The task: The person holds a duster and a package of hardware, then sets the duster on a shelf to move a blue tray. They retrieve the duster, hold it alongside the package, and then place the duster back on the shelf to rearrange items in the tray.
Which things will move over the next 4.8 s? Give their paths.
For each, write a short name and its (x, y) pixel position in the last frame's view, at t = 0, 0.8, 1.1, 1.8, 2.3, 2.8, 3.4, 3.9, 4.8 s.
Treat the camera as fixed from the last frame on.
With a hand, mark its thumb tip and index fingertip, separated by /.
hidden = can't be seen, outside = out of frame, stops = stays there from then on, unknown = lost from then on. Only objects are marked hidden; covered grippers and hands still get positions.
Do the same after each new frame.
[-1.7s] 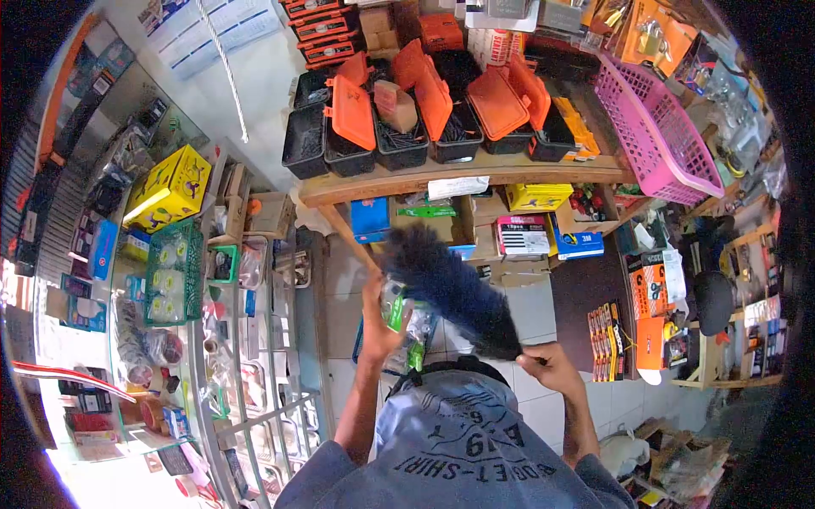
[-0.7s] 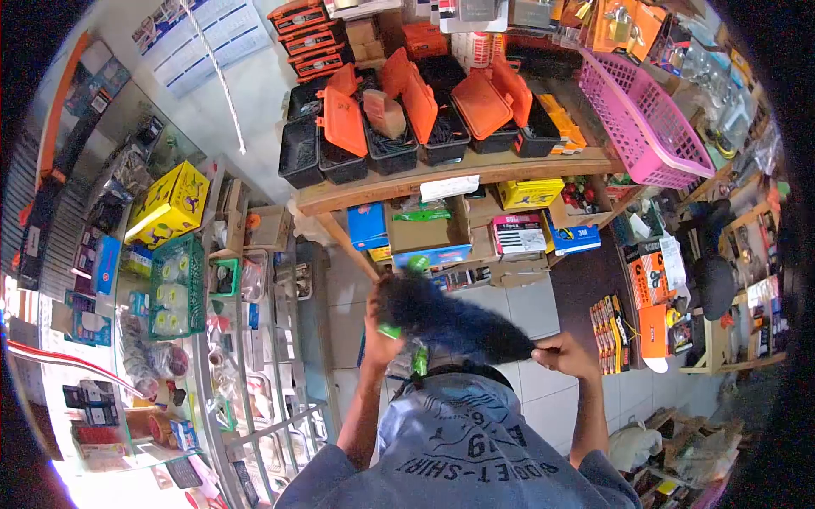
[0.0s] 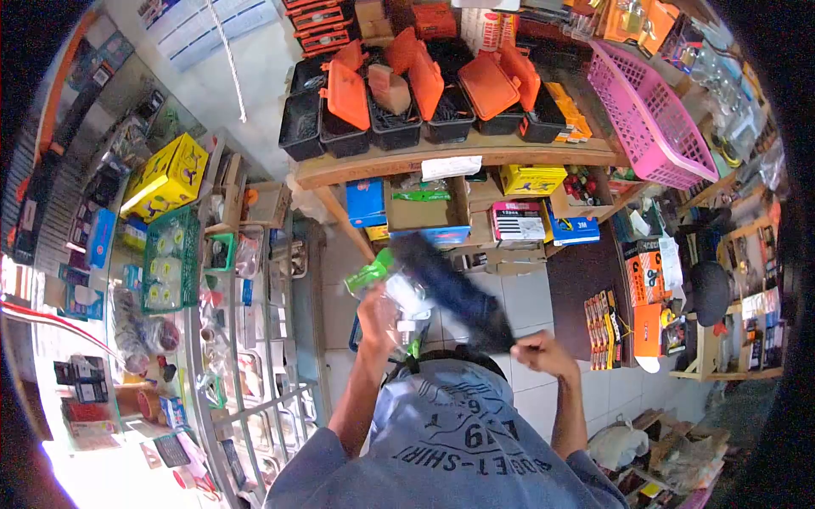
dark feather duster with pink handle: (458, 298) (455, 300) (431, 296) (405, 324) (427, 227) (455, 93) (461, 97) stops
clear green-topped packets of white fittings: (397, 290) (390, 293) (370, 293) (348, 261) (323, 281) (347, 301) (370, 305) (414, 289) (416, 192)
left hand: (380, 291)/(394, 275) (342, 288)/(381, 269) (332, 284)/(370, 264) (305, 286)/(337, 257) (278, 300)/(307, 272) (293, 313)/(329, 284) (313, 311)/(345, 288) (352, 279)/(395, 268) (312, 373)/(332, 365)
right hand: (514, 351)/(516, 357) (501, 358)/(511, 369) (476, 359)/(484, 366) (472, 353)/(478, 357) (493, 300)/(496, 313) (488, 140)/(489, 111) (486, 253)/(471, 246) (447, 307)/(437, 303) (425, 179)/(430, 176)

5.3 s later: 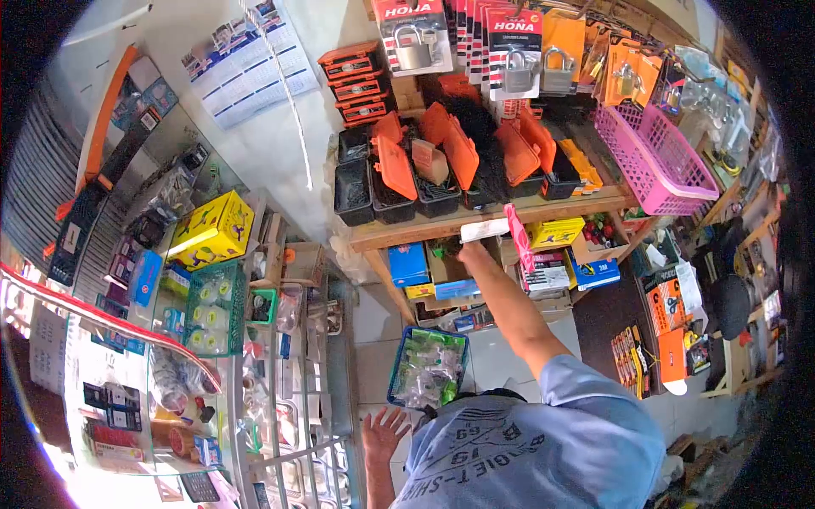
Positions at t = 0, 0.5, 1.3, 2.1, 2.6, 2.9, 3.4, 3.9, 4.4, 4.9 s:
clear green-topped packets of white fittings: (446, 249) (452, 253) (463, 260) stops
open blue-sided cardboard tray: (458, 270) (458, 268) (464, 286) stops
left hand: (368, 415)/(387, 410) (383, 409)/(401, 406) (381, 391)/(400, 391) (344, 468)/(357, 468) (333, 477)/(341, 478) (336, 469)/(341, 469) (338, 463)/(341, 463) (335, 465)/(339, 463) (337, 473)/(341, 472) (339, 480)/(341, 477)
right hand: (448, 237)/(458, 229) (484, 229)/(461, 238) (465, 320)/(465, 309) (446, 378)/(454, 372) (449, 374)/(458, 374) (448, 375)/(459, 377) (445, 374)/(454, 378) (441, 377)/(447, 380) (440, 369)/(449, 376) (430, 372)/(437, 378)

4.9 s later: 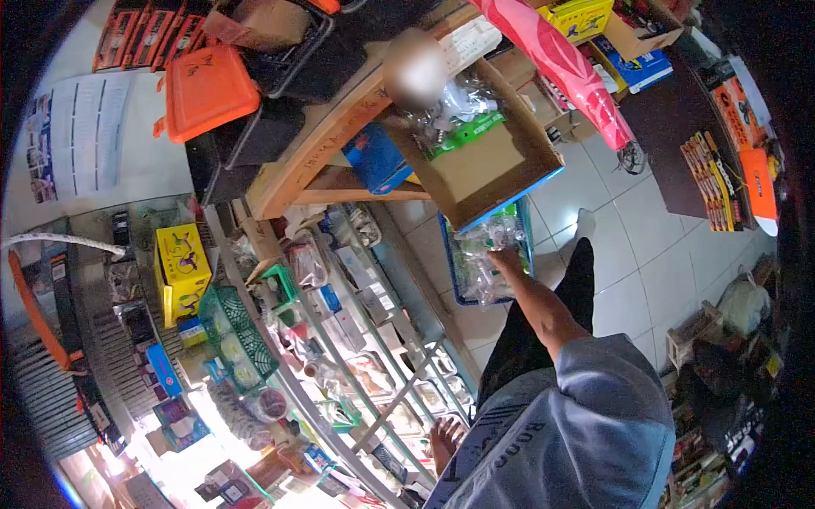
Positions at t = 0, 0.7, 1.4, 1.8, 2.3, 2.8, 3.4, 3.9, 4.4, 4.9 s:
dark feather duster with pink handle: (481, 10) (481, 10) (481, 10) outside (538, 83) (503, 307) (483, 265) (467, 294) (497, 277) (510, 274)
clear green-topped packets of white fittings: (489, 252) (482, 263) (476, 333) (445, 324) (399, 352) (454, 194) (335, 326) (346, 313) (488, 223) (400, 273)
left hand: (437, 430)/(440, 421) (449, 406)/(453, 399) (457, 336)/(469, 321) (426, 348)/(435, 325) (436, 360)/(399, 352) (430, 257)/(450, 227) (330, 354)/(341, 323) (362, 355)/(358, 331) (436, 303)/(463, 265) (400, 312)/(417, 293)
right hand: (489, 254)/(501, 256) (490, 269)/(502, 271) (536, 357)/(524, 338) outside/(478, 4) (570, 362)/(544, 323) (576, 405)/(572, 382) (595, 361)/(583, 339) (600, 358)/(588, 335) (602, 361)/(594, 336) (625, 349)/(617, 326)

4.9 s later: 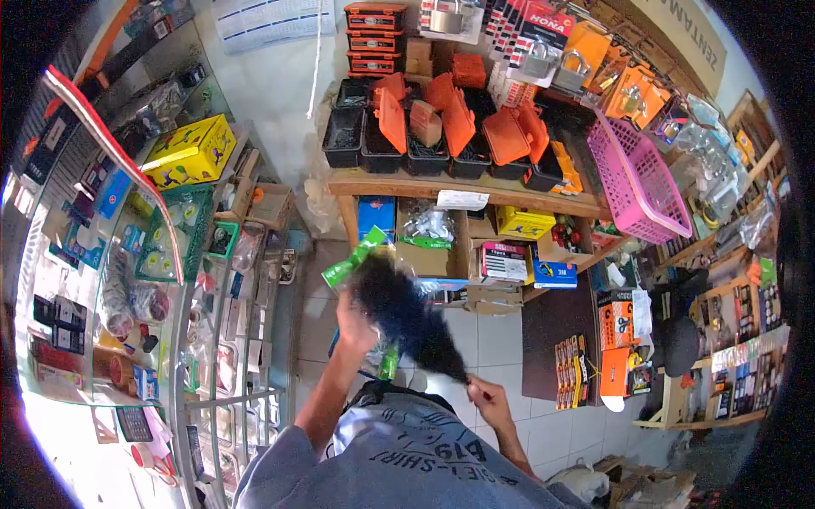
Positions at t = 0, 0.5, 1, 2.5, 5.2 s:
dark feather duster with pink handle: (410, 321) (404, 340) (432, 325) (385, 355) (406, 372)
clear green-topped packets of white fittings: (367, 270) (358, 281) (360, 292) (359, 291) (371, 288)
left hand: (347, 293)/(367, 286) (345, 295)/(363, 286) (348, 298)/(364, 292) (356, 330)/(345, 303) (351, 311)/(367, 297)
right hand: (470, 387)/(466, 377) (478, 393)/(473, 382) (485, 399)/(480, 388) (466, 404)/(459, 394) (495, 402)/(488, 391)

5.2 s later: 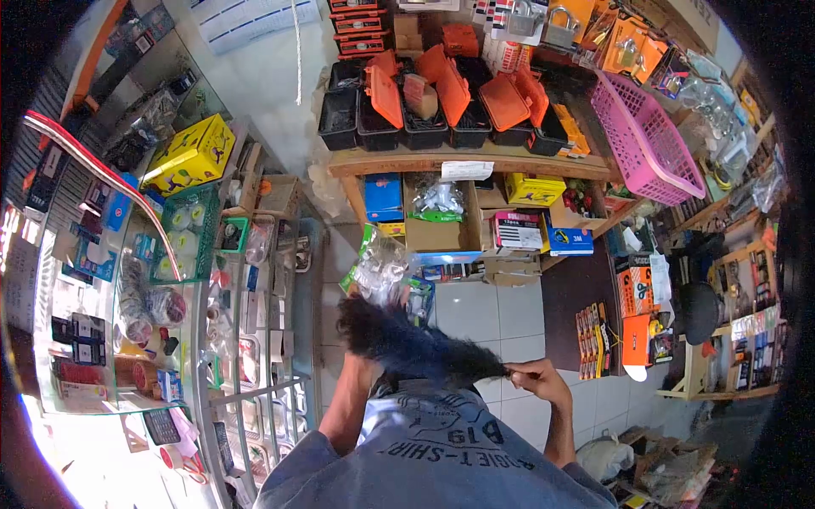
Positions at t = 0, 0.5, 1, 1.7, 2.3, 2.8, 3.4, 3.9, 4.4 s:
dark feather duster with pink handle: (423, 350) (425, 328) (447, 276) (386, 235) (399, 337) (402, 342) (399, 338) (396, 307) (409, 315)
clear green-topped packets of white fittings: (379, 267) (379, 270) (377, 297) (416, 326) (388, 289) (380, 287) (362, 288) (364, 309) (365, 339)
left hand: (361, 292)/(376, 276) (375, 306)/(369, 287) (348, 294)/(373, 282) (414, 316)/(441, 315) (373, 322)/(390, 302) (367, 316)/(388, 300) (364, 303)/(390, 288) (346, 309)/(379, 299) (341, 328)/(387, 334)
right hand: (514, 376)/(507, 364) (518, 371)/(512, 359) (526, 363)/(512, 352) (441, 336)/(453, 341) (485, 369)/(475, 347) (488, 366)/(480, 348) (486, 364)/(478, 350) (479, 351)/(472, 338) (498, 353)/(489, 342)

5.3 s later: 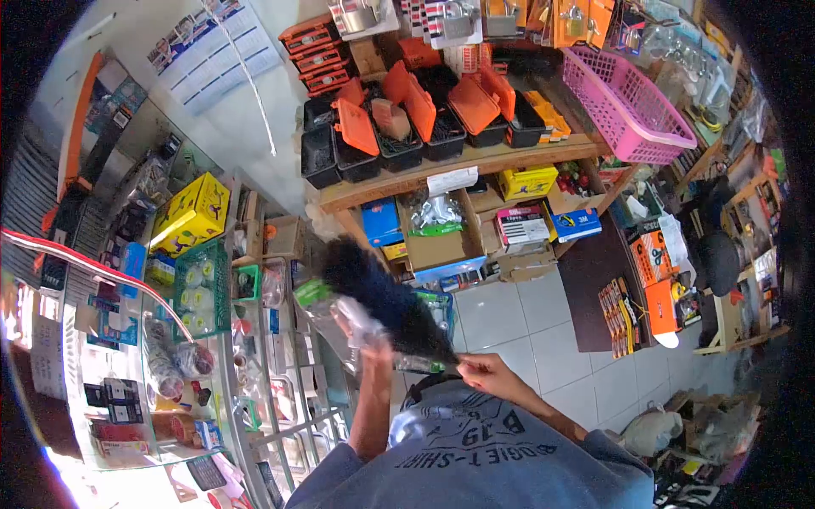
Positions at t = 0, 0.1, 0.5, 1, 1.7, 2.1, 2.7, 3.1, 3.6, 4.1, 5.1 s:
dark feather duster with pink handle: (395, 308) (398, 316) (389, 312) (409, 299) (416, 294) (394, 329) (412, 287) (414, 312) (441, 280) (420, 308) (420, 309)
clear green-topped packets of white fittings: (341, 321) (316, 302) (300, 265) (319, 255) (332, 264) (327, 258) (320, 273) (319, 269) (326, 271) (309, 267) (329, 252)
left hand: (331, 311)/(356, 279) (323, 305)/(342, 271) (309, 286)/(324, 252) (324, 233)/(346, 200) (373, 264)/(347, 255) (357, 269)/(329, 271) (306, 294)/(317, 267) (298, 300)/(322, 261) (298, 297)/(325, 251) (290, 300)/(318, 254) (307, 294)/(336, 253)
right hand: (462, 371)/(457, 373) (474, 375)/(465, 363) (471, 371)/(468, 355) (489, 363)/(484, 349) (492, 364)/(487, 348) (485, 369)/(475, 362) (493, 351)/(489, 359) (502, 356)/(503, 369) (514, 347)/(503, 345) (509, 350)/(505, 357) (515, 353)/(509, 362)

